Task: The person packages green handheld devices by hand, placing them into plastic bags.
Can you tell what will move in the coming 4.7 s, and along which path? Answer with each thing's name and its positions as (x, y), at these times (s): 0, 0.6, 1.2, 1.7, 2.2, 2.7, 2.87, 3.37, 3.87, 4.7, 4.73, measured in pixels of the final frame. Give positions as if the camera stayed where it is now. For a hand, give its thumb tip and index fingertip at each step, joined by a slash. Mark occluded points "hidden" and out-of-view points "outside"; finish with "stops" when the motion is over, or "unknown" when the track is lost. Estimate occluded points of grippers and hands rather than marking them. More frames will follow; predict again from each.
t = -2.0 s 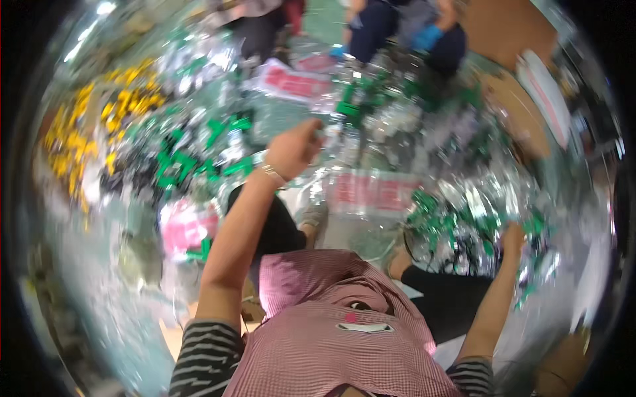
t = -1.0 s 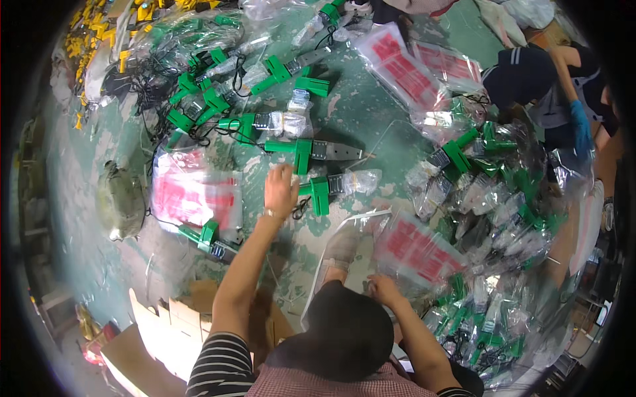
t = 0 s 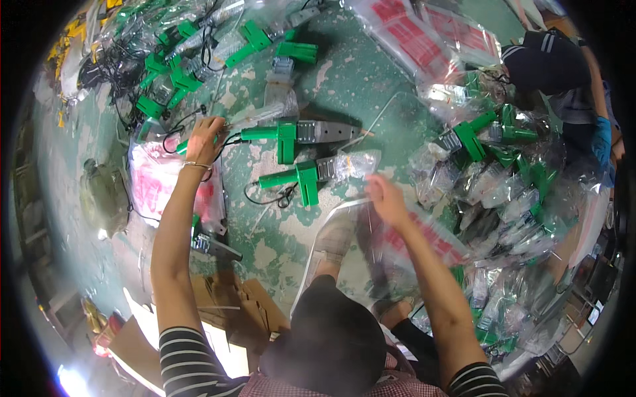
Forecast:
green handheld welder with cord: (296, 135) (296, 135) (296, 135) (288, 143) (310, 226) (331, 232) stops
green handheld welder with wrapped plate: (231, 126) (241, 155) (244, 179) (287, 223) stops
bubble wrap sleeve: hidden hidden hidden (300, 16) (300, 16) (300, 16) (295, 16) (332, 192) (361, 240) (351, 252) (352, 252)
left hand: (224, 133)/(224, 123) (237, 158)/(230, 144) (255, 199)/(241, 172) (251, 156)/(253, 140) (278, 205)/(265, 183) (323, 52)/(304, 39) (326, 45)/(312, 33) (303, 195)/(305, 186) (333, 245)/(330, 240) (323, 258)/(316, 239) (322, 258)/(314, 239)
right hand: (372, 185)/(370, 177) (333, 199)/(331, 186) (351, 171)/(349, 153) (346, 158)/(349, 135) (355, 226)/(354, 211) (371, 226)/(368, 210) (372, 223)/(370, 208) (379, 199)/(352, 192) (340, 256)/(351, 245) (350, 256)/(356, 248) (357, 251)/(364, 243)

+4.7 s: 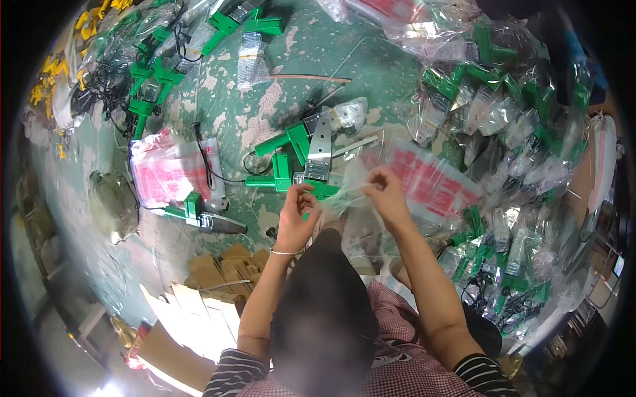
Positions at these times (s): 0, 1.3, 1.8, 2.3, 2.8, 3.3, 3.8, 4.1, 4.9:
green handheld welder with cord: (318, 169) (292, 201) (213, 222) hidden (588, 173) (590, 225) (588, 204) (556, 266) (585, 248)
bubble wrap sleeve: (345, 191) (303, 152) (167, 140) hidden hidden hidden hidden (600, 241) (612, 245)
clear plastic bag: hidden hidden (367, 196) (514, 222) (521, 272) (496, 301) (536, 216) (570, 246) (599, 262)
left hand: (319, 207)/(307, 188) (297, 235)/(286, 226) (245, 253)/(247, 246) unknown
right hand: (354, 194)/(360, 185) (304, 195)/(303, 190) (376, 182)/(377, 169) (552, 221)/(559, 203) (561, 264)/(548, 259) (531, 285)/(527, 268) (578, 203)/(574, 203) (608, 243)/(607, 236) (560, 287)/(575, 285)

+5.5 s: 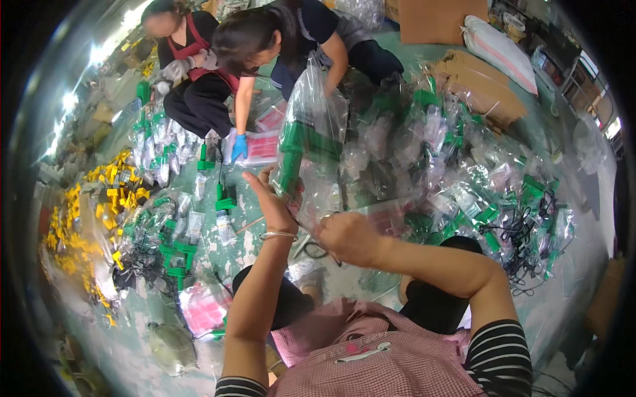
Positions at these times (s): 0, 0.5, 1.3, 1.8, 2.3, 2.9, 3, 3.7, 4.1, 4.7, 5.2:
green handheld welder with cord: (306, 141) (384, 155) hidden hidden hidden hidden hidden hidden hidden hidden hidden
bubble wrap sleeve: (313, 94) (418, 122) hidden hidden hidden hidden hidden hidden hidden hidden hidden
clear plastic bag: (313, 144) (395, 151) hidden hidden hidden hidden hidden hidden hidden hidden hidden
clear plastic bag: hidden hidden hidden hidden hidden (369, 237) (360, 233) (368, 242) (360, 231) (319, 197) (300, 191)
thin stack of red-printed bags: (383, 218) (383, 218) (383, 218) (383, 218) (359, 220) (317, 259) stops
left hand: (246, 171)/(279, 162) (344, 206)/(337, 192) (332, 365)/(356, 365) (277, 311)/(293, 313) (327, 287)/(340, 282) (343, 264)/(350, 261) (341, 248)/(348, 249) (276, 203)/(280, 207) (285, 184)/(288, 187) (289, 182)/(290, 176) (283, 183)/(286, 178)
right hand: (321, 239)/(329, 234) (363, 174)/(357, 176) (386, 239)/(385, 235) (334, 268)/(338, 237) (366, 246)/(367, 238) (363, 236)/(365, 239) (364, 228)/(365, 231) (353, 262)/(356, 262) (372, 242)/(374, 237) (350, 155)/(348, 159) (318, 186)/(316, 185)

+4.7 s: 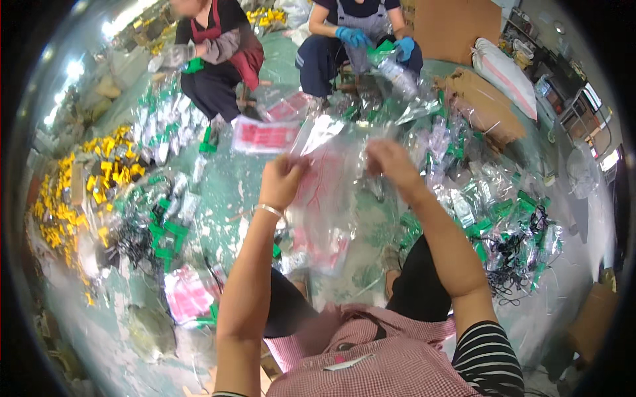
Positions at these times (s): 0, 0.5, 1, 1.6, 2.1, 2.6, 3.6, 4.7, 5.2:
green handheld welder with wrapped plate: (270, 269) (270, 269) (270, 269) (270, 269) (270, 269) (266, 276) (337, 152) (351, 172) (377, 158)
clear plastic bag: (333, 184) (312, 177) (339, 189) (359, 147) (394, 159) (378, 152) (371, 129) (365, 163) (378, 162)
left hand: (305, 165)/(306, 161) (297, 167)/(299, 163) (302, 187)/(298, 184) (312, 179)/(309, 186) (263, 287)/(256, 276) (266, 298)/(257, 295) (294, 174)/(303, 177) (289, 183)/(304, 188) (294, 165)/(285, 162)
right hand: (369, 146)/(365, 151) (332, 173)/(329, 173) (359, 145)/(361, 147) (393, 135)/(390, 133) (421, 131)/(417, 133) (404, 123)/(406, 124) (337, 174)/(332, 165) (413, 111)/(371, 112) (445, 125)/(401, 111)

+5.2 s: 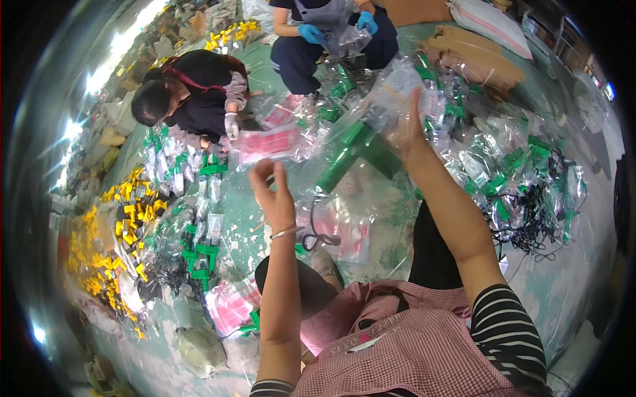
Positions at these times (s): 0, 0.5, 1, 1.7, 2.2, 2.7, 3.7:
green handheld welder with wrapped plate: (366, 139) (338, 135) (506, 166) hidden hidden hidden hidden
clear plastic bag: (363, 144) (350, 117) (497, 158) hidden hidden hidden hidden
clear plastic bag: hidden hidden hidden (325, 232) (314, 228) (312, 191) (359, 147)
left hand: (280, 171)/(273, 170) (347, 177)/(338, 176) (293, 174)/(283, 162) (184, 211)/(190, 203) (256, 170)/(268, 169) (257, 159)/(266, 156) (278, 212)/(282, 211)
right hand: (419, 87)/(371, 87) (335, 144)/(346, 147) (545, 174)/(542, 149) (313, 234)/(311, 231) (302, 248)/(297, 242) (364, 141)/(355, 132) (387, 110)/(376, 110)

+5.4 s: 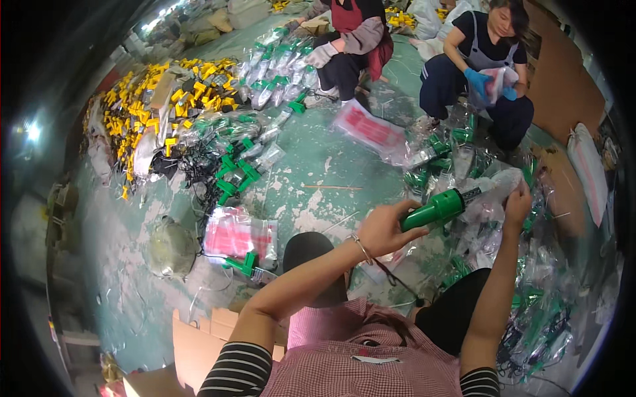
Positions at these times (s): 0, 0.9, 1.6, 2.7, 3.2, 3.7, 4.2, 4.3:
green handheld welder with wrapped plate: (457, 201) (453, 168) (425, 137) (536, 306) hidden hidden hidden hidden
clear plastic bag: (489, 213) (476, 160) (423, 149) (535, 296) hidden hidden hidden hidden
thick stack of red-printed bags: (240, 237) (240, 237) (240, 237) (240, 237) (240, 237) (240, 237) (239, 264) (238, 270)
left hand: (421, 232)/(418, 209) (412, 176)/(417, 173) (368, 155)/(388, 149) (272, 275)/(272, 275) (266, 246)/(261, 239) (249, 217)/(239, 216) (248, 277)/(247, 278) (250, 279)/(247, 281)
right hand: (517, 184)/(518, 177) (437, 195)/(435, 183) (389, 248)/(384, 238) (541, 328)/(549, 313) (458, 243)/(454, 230) (417, 284)/(414, 278) (396, 271)/(395, 268) (395, 274)/(393, 271)

